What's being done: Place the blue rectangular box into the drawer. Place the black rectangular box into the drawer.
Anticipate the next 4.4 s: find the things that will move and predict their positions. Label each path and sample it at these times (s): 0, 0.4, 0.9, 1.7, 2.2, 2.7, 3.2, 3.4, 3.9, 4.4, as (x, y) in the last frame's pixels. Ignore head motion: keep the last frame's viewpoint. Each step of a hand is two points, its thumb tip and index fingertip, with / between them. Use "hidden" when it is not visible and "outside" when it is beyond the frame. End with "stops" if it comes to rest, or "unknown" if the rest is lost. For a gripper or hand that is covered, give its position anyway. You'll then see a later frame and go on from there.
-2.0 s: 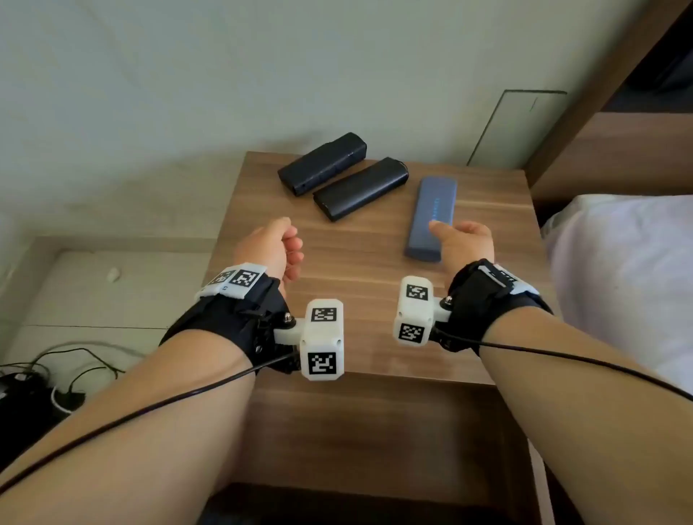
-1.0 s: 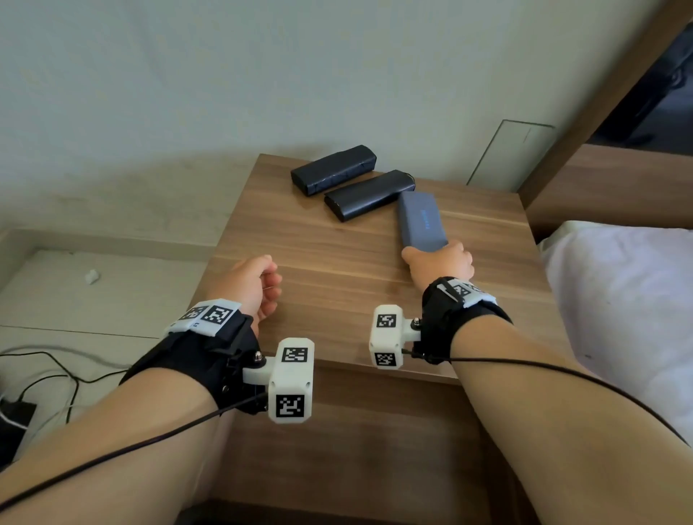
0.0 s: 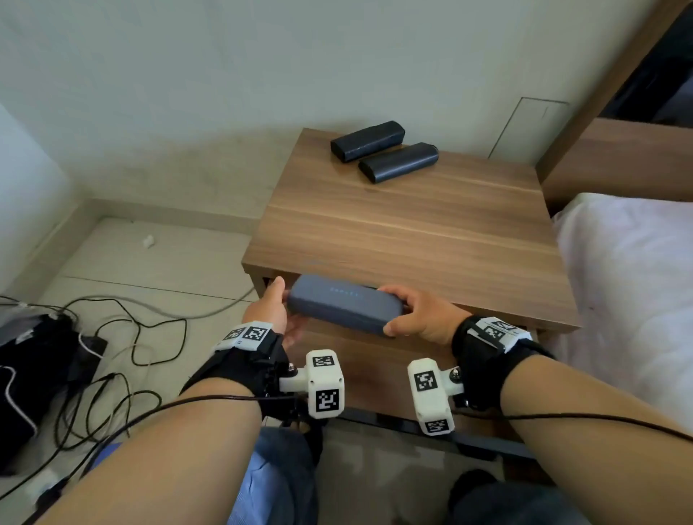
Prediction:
blue rectangular box: (345, 304) (347, 316) (348, 305) (333, 304) (323, 296) (332, 299) stops
left hand: (284, 278)/(297, 293) (299, 302)/(302, 310) (307, 304)/(304, 320) (291, 336)/(285, 349) (291, 323)/(286, 338) (290, 332)/(282, 345) (292, 276)/(305, 284) (290, 246)/(300, 253) (277, 231)/(288, 228) (275, 231)/(290, 230)
right hand: (380, 332)/(371, 295) (372, 343)/(374, 312) (360, 331)/(370, 326) (354, 327)/(367, 316) (354, 310)/(365, 321) (347, 330)/(349, 320) (347, 266)/(345, 262) (359, 227)/(357, 220) (368, 185)/(378, 153) (358, 181)/(372, 163)

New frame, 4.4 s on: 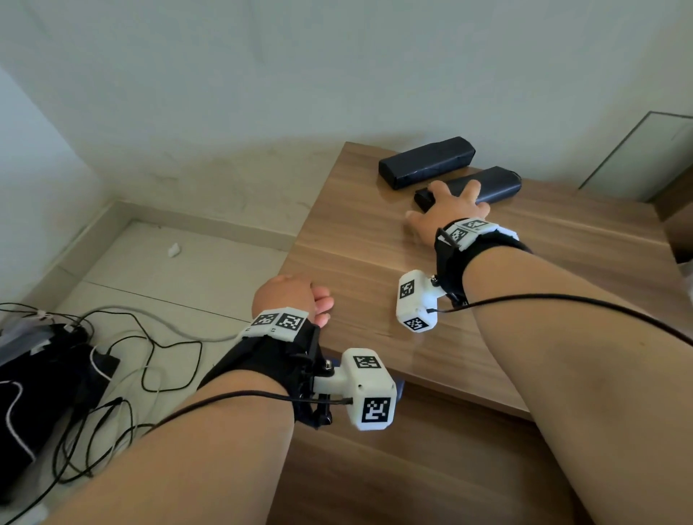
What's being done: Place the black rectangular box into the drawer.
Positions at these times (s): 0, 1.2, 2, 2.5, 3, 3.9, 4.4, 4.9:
black rectangular box: (469, 188) (505, 210) (389, 334) (355, 453) (362, 419) (354, 409) (367, 423) (367, 423)
left hand: (300, 281)/(320, 284) (301, 285)/(307, 277) (313, 342)/(320, 346) (312, 438)/(314, 432) (329, 418)/(321, 412) (335, 414)/(325, 402) (343, 355)/(347, 365) (334, 274)/(339, 287)
right hand: (413, 217)/(432, 191) (482, 247)/(523, 230) (423, 409)/(419, 321) (398, 514)/(374, 418) (399, 456)/(386, 391) (392, 431)/(415, 402) (380, 393)/(376, 380) (409, 273)/(407, 273)

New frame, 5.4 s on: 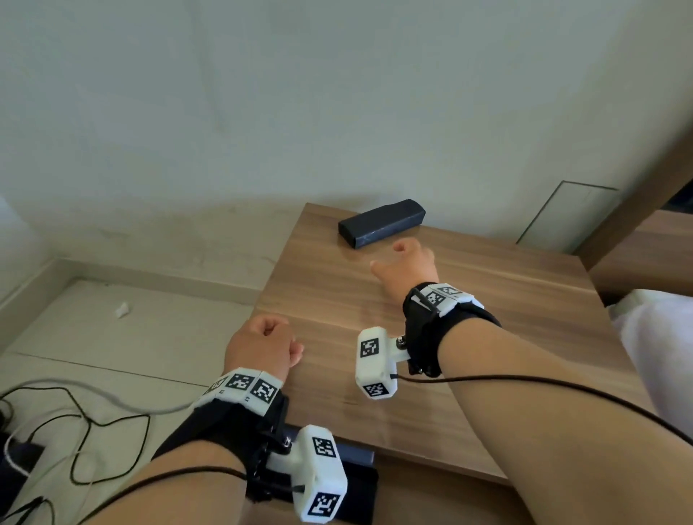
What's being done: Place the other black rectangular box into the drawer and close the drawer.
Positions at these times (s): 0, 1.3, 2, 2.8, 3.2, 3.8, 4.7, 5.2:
black angular rectangular box: (381, 223) (402, 236) (366, 383) outside outside outside outside outside
left hand: (281, 328)/(295, 326) (279, 323)/(292, 325) (292, 402)/(292, 415) (301, 511)/outside (300, 507)/(294, 516) (296, 513)/(290, 524) (299, 511)/(296, 524) outside
right hand: (376, 260)/(394, 243) (401, 272)/(422, 246) (407, 428)/(400, 379) outside outside/(370, 498) outside outside outside

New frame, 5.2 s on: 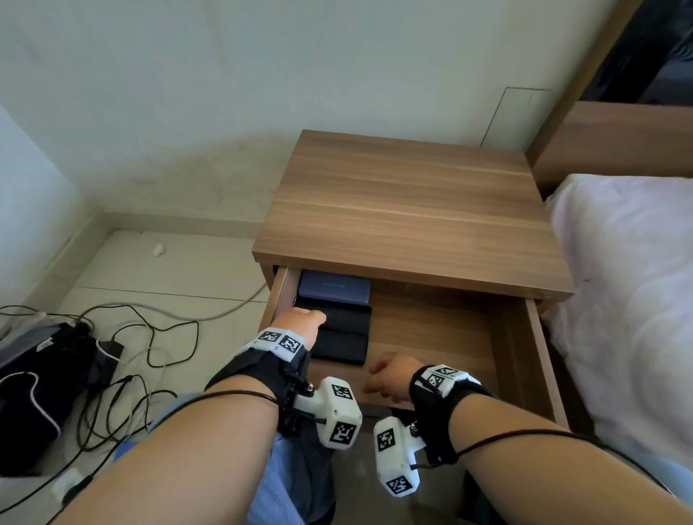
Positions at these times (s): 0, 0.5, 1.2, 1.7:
wooden nightstand drawer: (406, 346) (406, 346) (407, 316) hidden
left hand: (320, 316)/(321, 325) (320, 321)/(316, 328) (321, 299)/(315, 305) (324, 276)/(318, 281)
right hand: (362, 388)/(368, 374) (354, 420)/(362, 385) (363, 330)/(386, 285) (376, 279)/(388, 251)

